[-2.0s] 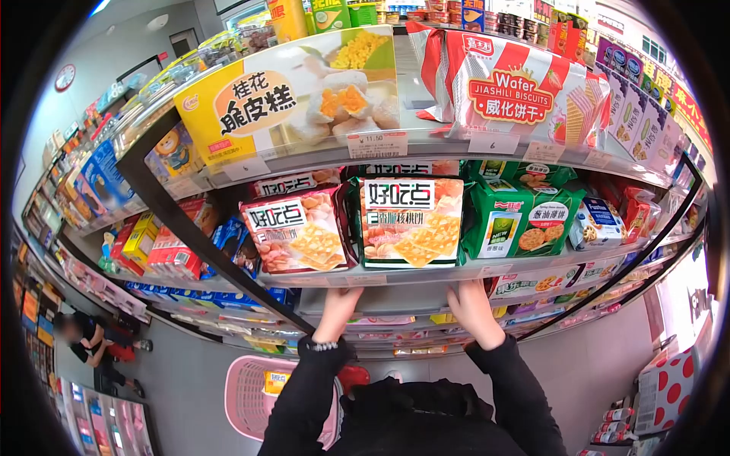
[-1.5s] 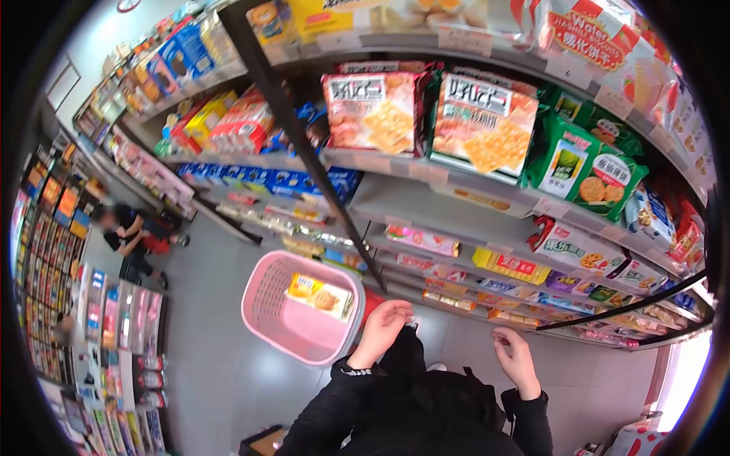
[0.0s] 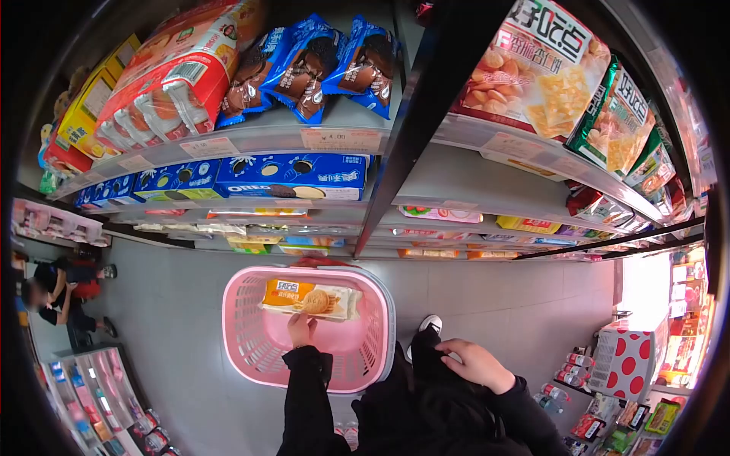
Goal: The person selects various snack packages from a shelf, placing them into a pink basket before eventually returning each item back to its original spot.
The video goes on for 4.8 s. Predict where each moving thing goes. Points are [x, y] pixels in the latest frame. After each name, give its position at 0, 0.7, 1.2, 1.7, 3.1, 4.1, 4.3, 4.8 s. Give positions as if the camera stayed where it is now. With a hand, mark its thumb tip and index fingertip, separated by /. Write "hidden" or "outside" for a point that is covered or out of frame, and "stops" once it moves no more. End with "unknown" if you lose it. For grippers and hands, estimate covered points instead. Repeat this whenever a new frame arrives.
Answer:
yellow and white biscuit pack: [310, 299] [411, 357] [579, 273] [538, 178] [531, 192] [547, 197] [547, 196] [544, 192]
left hand: [303, 311]/[305, 312] [367, 379]/[369, 365] [527, 287]/[532, 275] [485, 156]/[486, 151] [503, 196]/[488, 173] [512, 191]/[508, 164] [523, 197]/[520, 164] [516, 220]/[510, 187]
right hand: [447, 358]/[441, 347] [467, 370]/[452, 331] [590, 316]/[566, 288] [572, 203]/[559, 172] [579, 203]/[575, 183] [582, 232]/[600, 208] [574, 239]/[591, 213] [563, 265]/[573, 241]

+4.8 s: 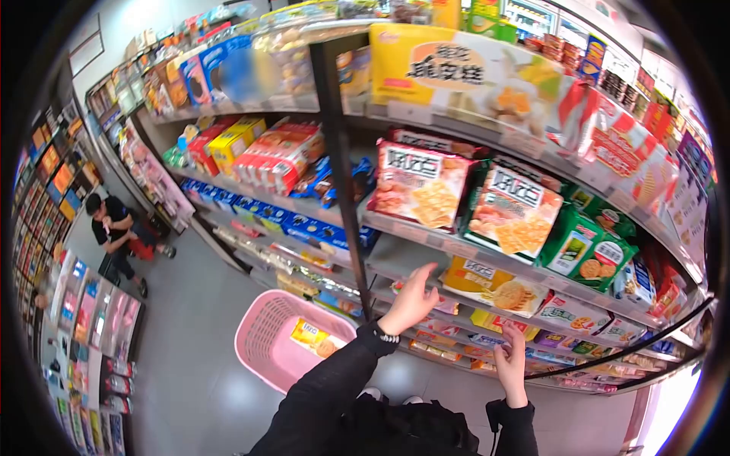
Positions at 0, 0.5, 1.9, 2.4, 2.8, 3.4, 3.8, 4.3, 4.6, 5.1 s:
yellow and white biscuit pack: [317, 340] [317, 340] [306, 334] [339, 347] [427, 339] [439, 329] [423, 306] [451, 316] [459, 313] [468, 324]
left hand: [435, 289]/[432, 265] [301, 344]/[306, 340] [295, 339]/[297, 338] [317, 359]/[325, 353] [405, 350]/[410, 348] [414, 329]/[413, 328] [397, 301]/[397, 298] [415, 318]/[424, 307] [425, 311]/[430, 300] [402, 318]/[418, 308]
right hand: [497, 347]/[508, 326] [400, 365]/[398, 352] [372, 379]/[371, 370] [390, 386]/[386, 364] [462, 393]/[460, 365] [472, 370]/[466, 348] [456, 347]/[454, 321] [495, 350]/[489, 330] [510, 340]/[503, 323] [506, 358]/[503, 341]

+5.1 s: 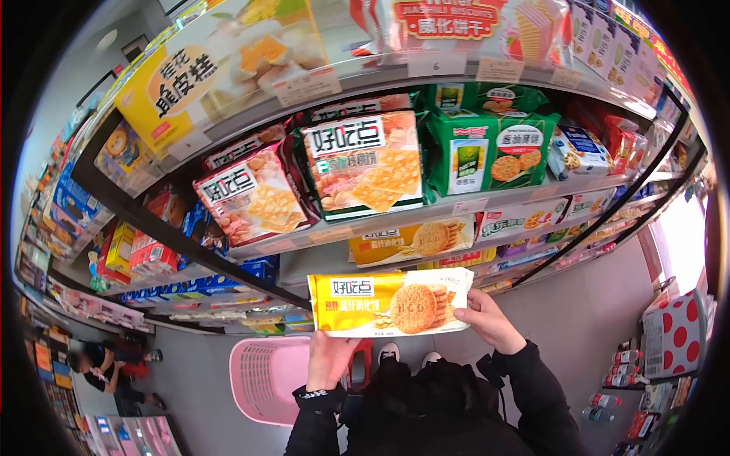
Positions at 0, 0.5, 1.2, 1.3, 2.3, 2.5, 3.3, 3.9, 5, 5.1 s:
yellow and white biscuit pack: [390, 302] [326, 365] [309, 372] stops
left hand: [319, 332]/[338, 307] [283, 395]/[290, 383] [289, 384]/[288, 379] [291, 383]/[289, 378] [304, 314]/[308, 307] [346, 264]/[338, 245] [319, 230]/[314, 218] [303, 232]/[296, 223] [280, 233]/[290, 222] [273, 233]/[286, 218]
right hand: [457, 312]/[448, 291] [366, 357]/[367, 345] [405, 308]/[403, 294] [414, 299]/[412, 285] [462, 258]/[473, 228] [465, 260]/[477, 234] [448, 224]/[453, 201] [429, 200]/[427, 183] [397, 204]/[398, 186] [395, 204]/[398, 186]

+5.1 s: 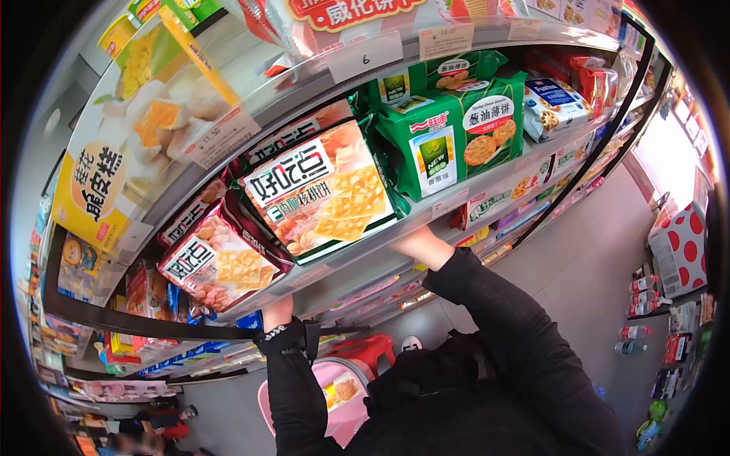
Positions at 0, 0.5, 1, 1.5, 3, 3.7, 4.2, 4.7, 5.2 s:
yellow and white biscuit pack: [340, 391] [340, 391] [340, 391] [340, 391] [336, 394] [295, 410] [367, 294] [351, 265] [352, 269]
left hand: [255, 279]/[264, 259] [259, 279]/[268, 262] [353, 384]/[352, 376] [331, 424]/[332, 417] [321, 400]/[321, 403] [288, 437]/[279, 429] [325, 339]/[308, 320] [311, 296]/[297, 277] [313, 339]/[287, 321]
right hand: [368, 218]/[366, 197] [386, 207]/[385, 189] [433, 324]/[423, 308] [384, 422]/[370, 412] [344, 390]/[353, 379] [328, 413]/[319, 382] [435, 305]/[447, 262] [411, 254]/[403, 222] [433, 318]/[427, 290]

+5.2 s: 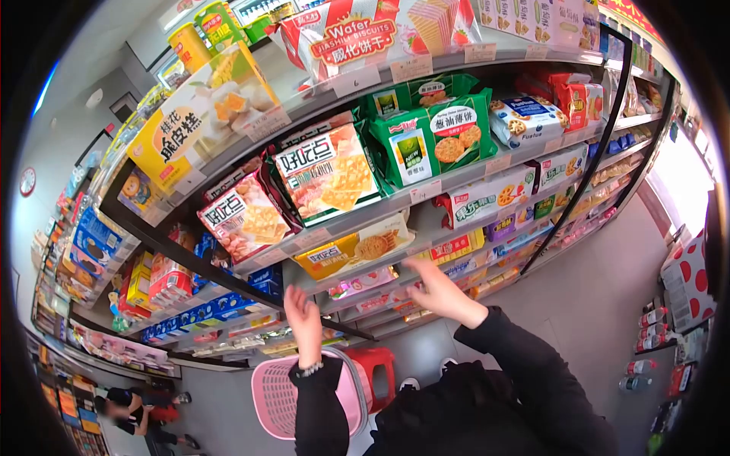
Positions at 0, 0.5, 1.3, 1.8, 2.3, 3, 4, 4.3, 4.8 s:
pink strawberry biscuit pack: [363, 282] [363, 282] [360, 294] [352, 362] [326, 373] [326, 384] [361, 416] [313, 428] [289, 402]
left hand: [309, 305]/[290, 286] [335, 304]/[333, 297] [335, 296]/[335, 287] [328, 376]/[325, 369] [306, 389]/[304, 384] [302, 396]/[303, 390] [332, 425]/[333, 421] [291, 432]/[293, 429] [273, 407]/[276, 404]
right hand: [412, 294]/[408, 267] [391, 294]/[389, 277] [380, 285]/[383, 272] [383, 360]/[388, 354] [352, 373]/[359, 365] [354, 388]/[363, 383] [393, 419]/[401, 417] [338, 437]/[344, 430] [306, 410]/[315, 402]

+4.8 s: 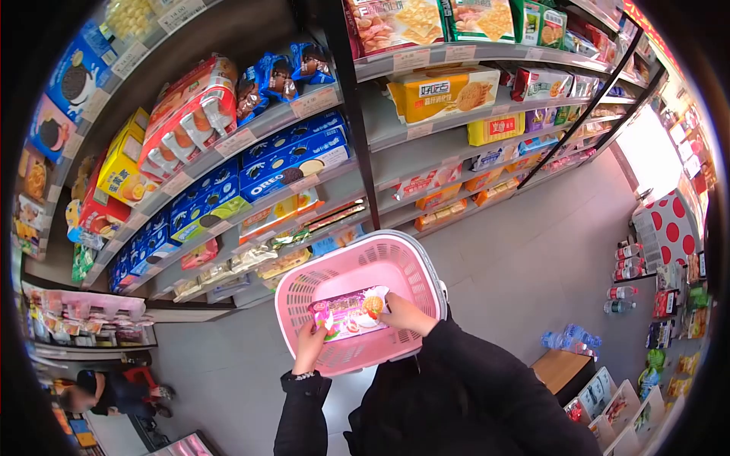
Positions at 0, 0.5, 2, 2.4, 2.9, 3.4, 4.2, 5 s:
pink strawberry biscuit pack: [349, 313] [368, 289] [372, 278] [372, 278] [372, 278] [372, 278] [372, 278] hidden
pink strawberry biscuit pack: hidden hidden hidden hidden hidden hidden [384, 319] [369, 282]
left hand: [324, 328]/[326, 323] [352, 300]/[355, 297] [386, 153]/[383, 147] [383, 160]/[379, 154] [366, 161]/[361, 158] [395, 155]/[390, 150] [348, 346]/[348, 345] [357, 307]/[351, 300]
right hand: [377, 317]/[384, 304] [381, 291]/[393, 286] unknown

